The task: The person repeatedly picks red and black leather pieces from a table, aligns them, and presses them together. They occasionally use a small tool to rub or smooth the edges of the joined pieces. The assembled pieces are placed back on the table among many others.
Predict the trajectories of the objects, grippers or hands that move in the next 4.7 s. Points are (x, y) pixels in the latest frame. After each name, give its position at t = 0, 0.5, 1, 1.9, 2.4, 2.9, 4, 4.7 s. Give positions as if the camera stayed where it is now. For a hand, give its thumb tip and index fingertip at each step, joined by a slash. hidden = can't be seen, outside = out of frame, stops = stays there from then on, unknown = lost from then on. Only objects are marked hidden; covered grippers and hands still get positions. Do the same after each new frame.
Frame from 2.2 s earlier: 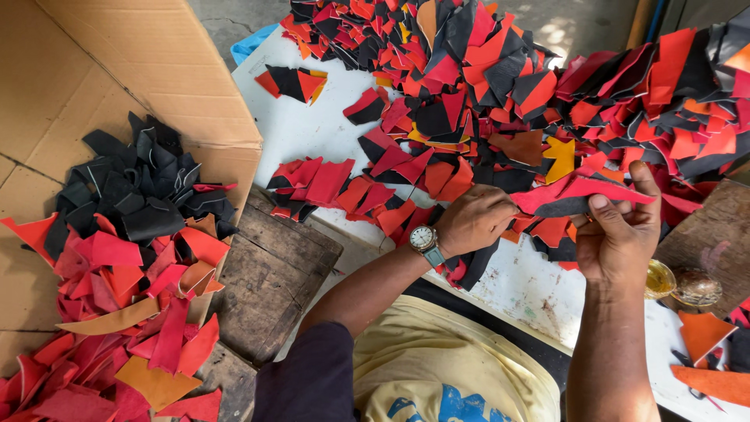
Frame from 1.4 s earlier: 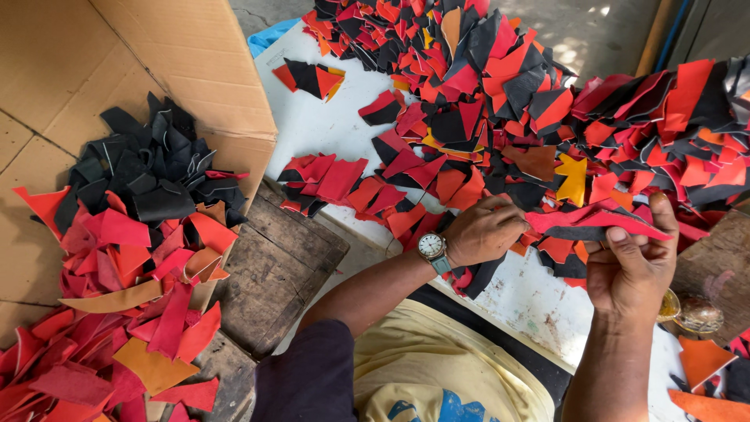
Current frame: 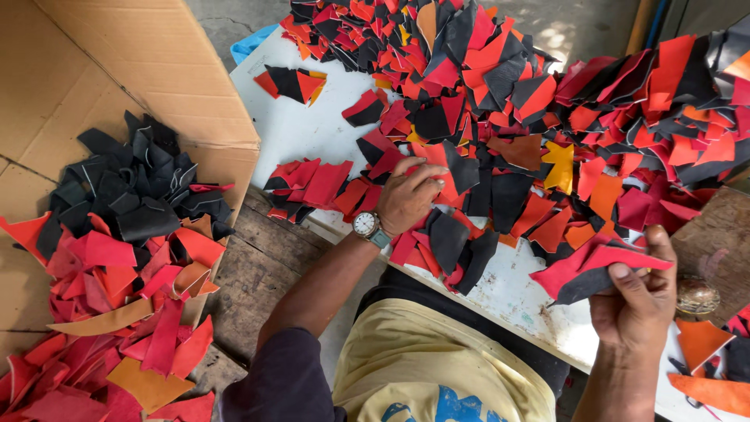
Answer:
long crimson and black leather piece: (592, 270) (562, 275) (559, 280) (551, 294) (550, 296) (544, 301) (562, 308) (559, 302)
orange-red and black leather piece: (445, 169) (410, 130) (387, 104) (383, 115) stops
left hand: (435, 187)/(440, 185) (372, 94)/(374, 90) (376, 117)/(384, 114) (540, 287)/(543, 266) (541, 290)/(544, 266) (533, 303)/(532, 292) (535, 307)/(547, 303) (539, 303)/(541, 297)
right hand: (617, 268)/(649, 243) (584, 271)/(605, 246) (578, 274)/(602, 252) (585, 292)/(623, 280) (594, 296)/(638, 290) (629, 319)/(653, 289) (575, 360)/(615, 305) (552, 363)/(571, 316)

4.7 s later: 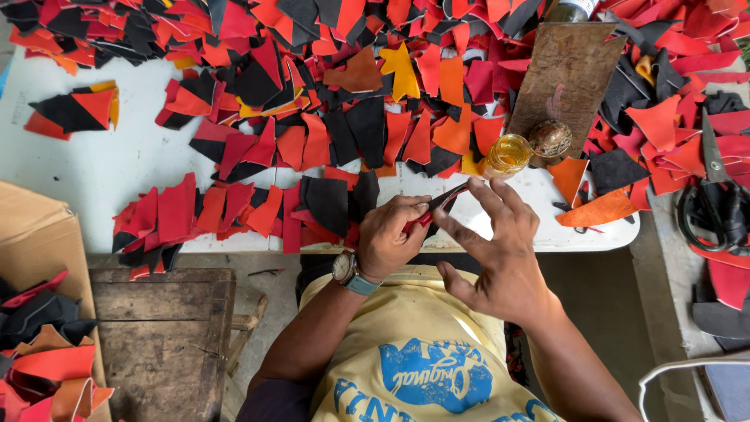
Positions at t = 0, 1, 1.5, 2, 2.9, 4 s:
right hand: (448, 264)/(442, 217) (437, 253)/(439, 216) (511, 170)/(511, 152) (478, 230)/(491, 172) (453, 240)/(457, 199) (435, 259)/(428, 217)

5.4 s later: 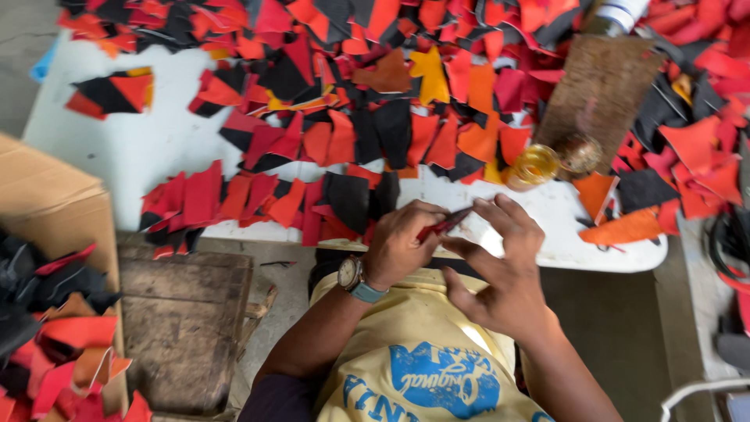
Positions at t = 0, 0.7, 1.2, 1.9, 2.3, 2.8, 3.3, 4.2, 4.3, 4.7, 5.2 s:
long crimson and black leather piece: (445, 223) (259, 229) (304, 205) (298, 200) stops
orange-red and black leather piece: (225, 86) (225, 86) (225, 86) (225, 86) hidden hidden hidden (458, 186) (468, 188) (456, 192) (454, 189)
small crimson leather piece: hidden hidden hidden hidden hidden hidden hidden (506, 202) (513, 205) (527, 208) (506, 208)
left hand: (441, 228)/(437, 218) (272, 212)/(273, 192) (315, 192)/(318, 176) (286, 145)/(284, 146) (227, 76)/(216, 76) (256, 82)/(232, 76) (222, 67)/(216, 67) (471, 214)/(477, 201) (474, 208)/(464, 192) (443, 195)/(432, 181) (443, 193)/(431, 185)
right hand: (450, 272)/(452, 243) (508, 220)/(514, 200) (502, 224)/(506, 200) (501, 219)/(505, 199) (501, 218)/(505, 197) (501, 224)/(506, 197) (500, 223)/(505, 198) (489, 215)/(512, 167) (499, 216)/(518, 171) (517, 210)/(546, 180) (507, 214)/(554, 180)

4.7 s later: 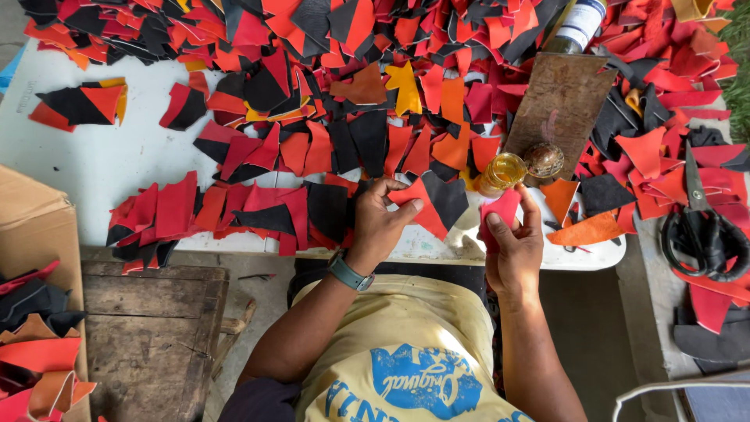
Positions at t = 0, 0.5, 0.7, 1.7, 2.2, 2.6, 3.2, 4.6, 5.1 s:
orange-red and black leather piece: (432, 200) (432, 197) (431, 199) (555, 94) (547, 101) (546, 102) (547, 106) stops
small crimson leather piece: (499, 215) (479, 214) (480, 215) (611, 105) (603, 106) (620, 105) (600, 111) stops
left hand: (419, 203)/(409, 190) (419, 202)/(408, 194) (422, 203)/(410, 193) (537, 96)/(534, 91) (526, 100)/(520, 96) (525, 103)/(517, 104) (524, 102)/(520, 102) (527, 110)/(517, 113) (528, 109)/(520, 111)
right hand: (490, 216)/(516, 188) (480, 220)/(523, 188) (481, 220)/(525, 186) (612, 110)/(669, 76) (609, 110)/(663, 80) (629, 105)/(684, 78) (614, 108)/(656, 84) (619, 109)/(658, 87) (616, 111)/(651, 89)

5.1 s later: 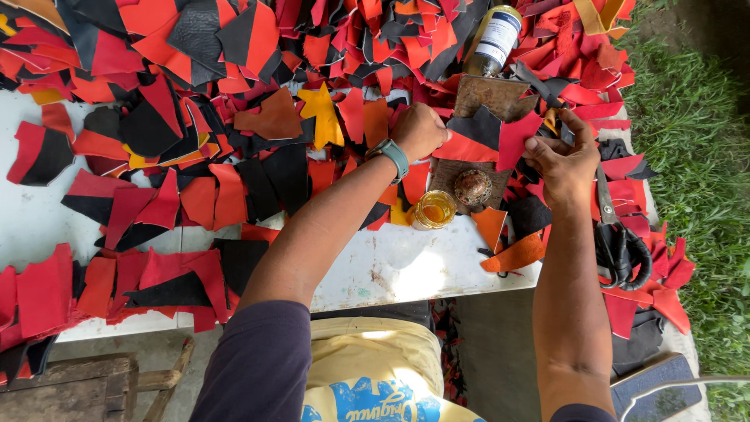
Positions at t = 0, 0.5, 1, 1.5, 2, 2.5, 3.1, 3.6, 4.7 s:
orange-red and black leather piece: (470, 137) (471, 137) (471, 139) (447, 136) (358, 211) (348, 242) (351, 283) (348, 267) (369, 193)
small crimson leather piece: (517, 140) (519, 138) (518, 140) (535, 169) (385, 222) (372, 253) (354, 241) (392, 262) (478, 192)
left hand: (450, 133)/(443, 135) (448, 133)/(441, 137) (447, 135)/(440, 137) (418, 134)/(412, 114) (367, 279)/(365, 227) (365, 276)/(366, 231) (340, 258)/(355, 245) (364, 276)/(362, 256) (349, 191)/(348, 187)
right hand: (531, 138)/(561, 114) (532, 137)/(563, 112) (531, 141)/(559, 116) (543, 188)/(586, 140) (391, 231)/(422, 199) (384, 265)/(413, 220) (381, 265)/(406, 217) (404, 268)/(435, 218) (475, 218)/(514, 194)

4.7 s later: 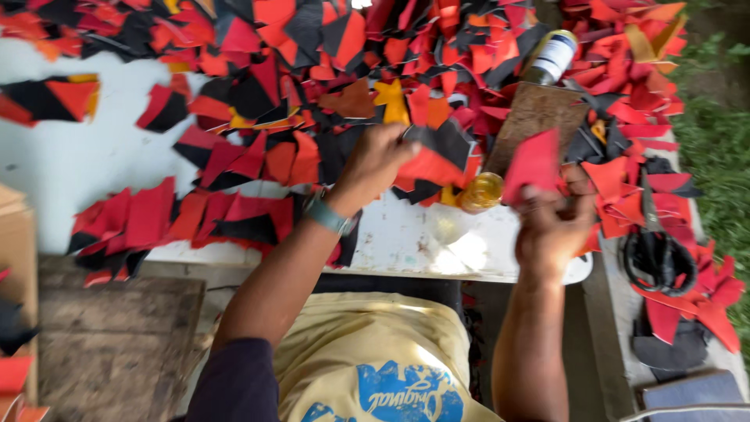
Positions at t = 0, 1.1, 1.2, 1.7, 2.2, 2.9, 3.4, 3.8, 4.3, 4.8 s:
orange-red and black leather piece: (436, 155) (525, 139) stops
small crimson leather piece: (532, 165) (567, 147) (565, 145) (564, 148) (564, 150) stops
left hand: (419, 151)/(418, 149) (511, 133)/(503, 124) stops
right hand: (527, 188)/(565, 169) (571, 159)/(610, 140) (569, 158)/(609, 139) (567, 160)/(609, 141) (569, 161)/(607, 143) (579, 162)/(610, 150) (578, 165)/(607, 154) stops

